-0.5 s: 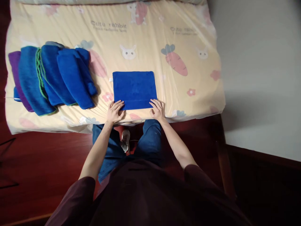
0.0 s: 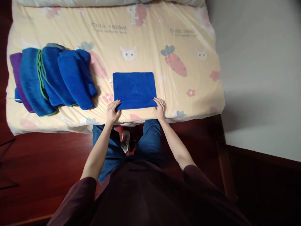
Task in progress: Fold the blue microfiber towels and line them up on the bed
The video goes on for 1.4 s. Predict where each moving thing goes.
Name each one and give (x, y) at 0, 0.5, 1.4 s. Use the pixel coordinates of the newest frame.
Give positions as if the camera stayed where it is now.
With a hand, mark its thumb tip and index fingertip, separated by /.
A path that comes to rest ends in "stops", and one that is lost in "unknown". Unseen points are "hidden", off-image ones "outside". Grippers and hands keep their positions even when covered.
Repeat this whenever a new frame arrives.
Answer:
left hand: (119, 110)/(122, 102) (115, 108)/(117, 101) (111, 104)/(113, 105)

